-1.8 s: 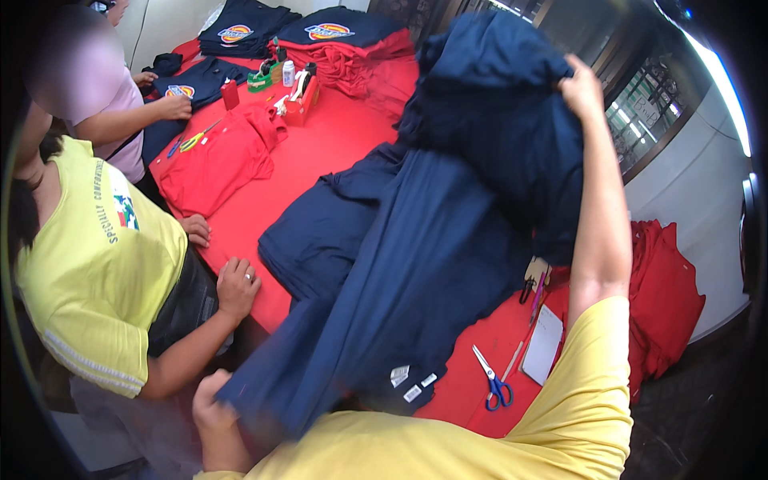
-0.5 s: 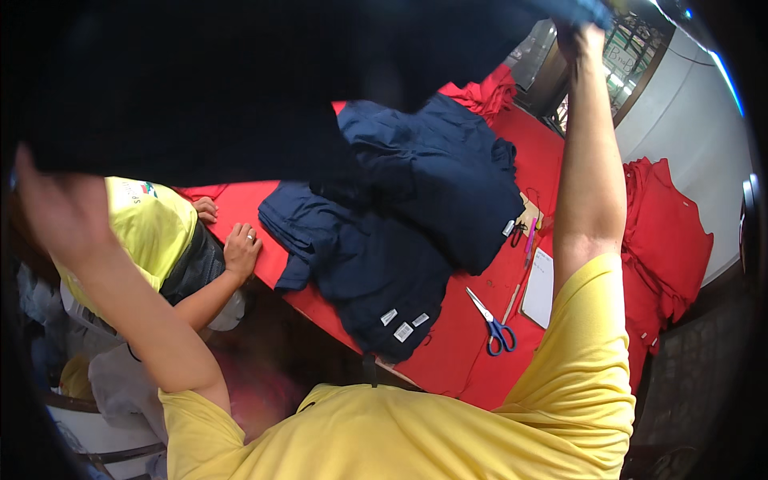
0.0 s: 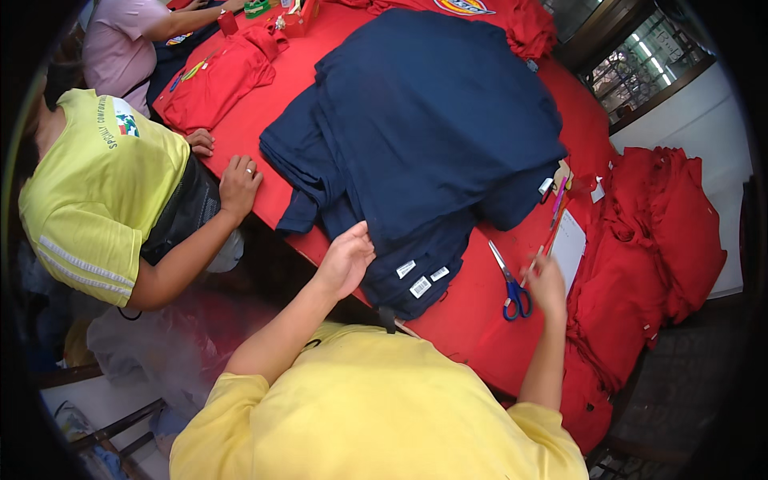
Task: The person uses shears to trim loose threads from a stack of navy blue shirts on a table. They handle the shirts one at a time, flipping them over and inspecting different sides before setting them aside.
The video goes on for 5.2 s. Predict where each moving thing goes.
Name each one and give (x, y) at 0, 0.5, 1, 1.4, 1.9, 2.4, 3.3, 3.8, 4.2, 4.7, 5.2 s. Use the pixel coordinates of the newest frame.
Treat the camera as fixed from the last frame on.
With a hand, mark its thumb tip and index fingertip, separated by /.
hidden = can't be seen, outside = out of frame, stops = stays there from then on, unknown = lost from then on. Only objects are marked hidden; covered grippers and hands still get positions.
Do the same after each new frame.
navy blue shirt: (432, 126) (434, 122) (436, 121) (427, 140) (426, 140) (436, 126) (436, 117) (436, 114) (438, 113) stops
blue-handled shears: (511, 286) (517, 292) (455, 225) (498, 278) (518, 230) (420, 183) (393, 169) (382, 156) (383, 152) (384, 142) (385, 138)
left hand: (370, 243)/(387, 226) (373, 210)/(388, 219) (413, 216)/(419, 221) (287, 99)/(315, 96) (294, 121)/(321, 131) (344, 156)/(347, 145) (351, 169)/(348, 150) (339, 162)/(336, 138) (336, 156)/(336, 136) (334, 152)/(334, 128) (339, 153)/(338, 127)
right hand: (529, 269)/(534, 256) (515, 315)/(525, 295) (427, 267)/(457, 226) (476, 315)/(498, 278) (512, 268)/(523, 233) (426, 236)/(425, 203) (405, 226)/(401, 192) (398, 223)/(393, 185) (398, 219)/(392, 181) stops

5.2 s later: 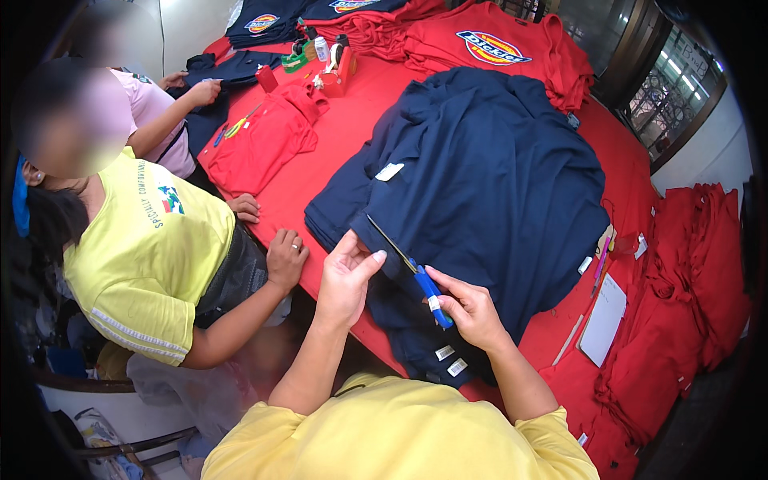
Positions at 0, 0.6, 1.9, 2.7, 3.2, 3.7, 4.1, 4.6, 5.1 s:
navy blue shirt: (480, 202) (485, 201) (471, 213) (512, 149) (514, 171) (479, 232) (458, 432) (633, 405) outside
blue-handled shears: (419, 274) (411, 266) (553, 375) stops
left hand: (380, 252)/(378, 222) (383, 258)/(378, 222) (351, 201)/(343, 201) (415, 137)/(396, 122) (379, 141)/(382, 145) (261, 194)/(280, 185) (222, 196)/(255, 183) (543, 415)/(599, 368) (609, 387)/(593, 381)
right hand: (434, 304)/(430, 267) (426, 301)/(429, 258) (527, 377)/(541, 364) (621, 251)/(629, 236) (615, 290)/(611, 289) (589, 364)/(607, 342) (636, 470)/(635, 470) unknown

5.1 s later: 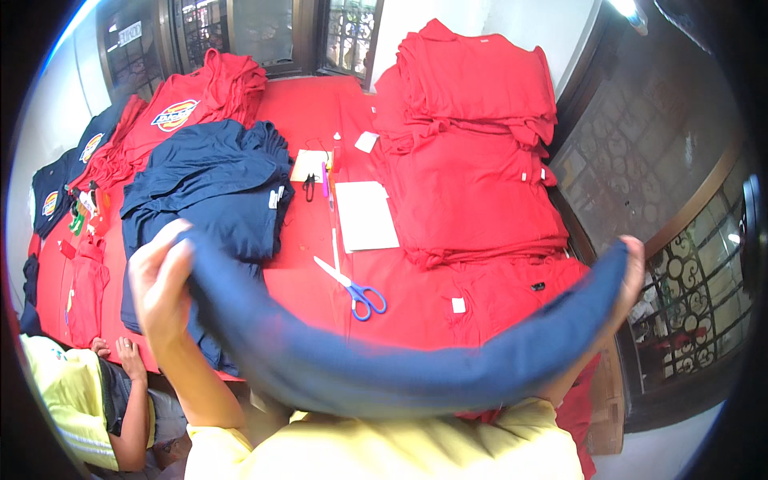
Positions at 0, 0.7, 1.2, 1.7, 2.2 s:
navy blue shirt: (390, 378) (475, 59) (471, 69) stops
navy blue shirt: (193, 304) (193, 304) (193, 304) (193, 304) (175, 316)
left hand: (193, 238)/(197, 247) (438, 94)/(425, 88) (273, 292)/(273, 281) (198, 366)/(202, 373) (215, 361)/(209, 373)
right hand: (622, 242)/(614, 234) (577, 73)/(587, 74) (403, 279)/(389, 265) (362, 286)/(356, 270) (381, 295)/(377, 275)

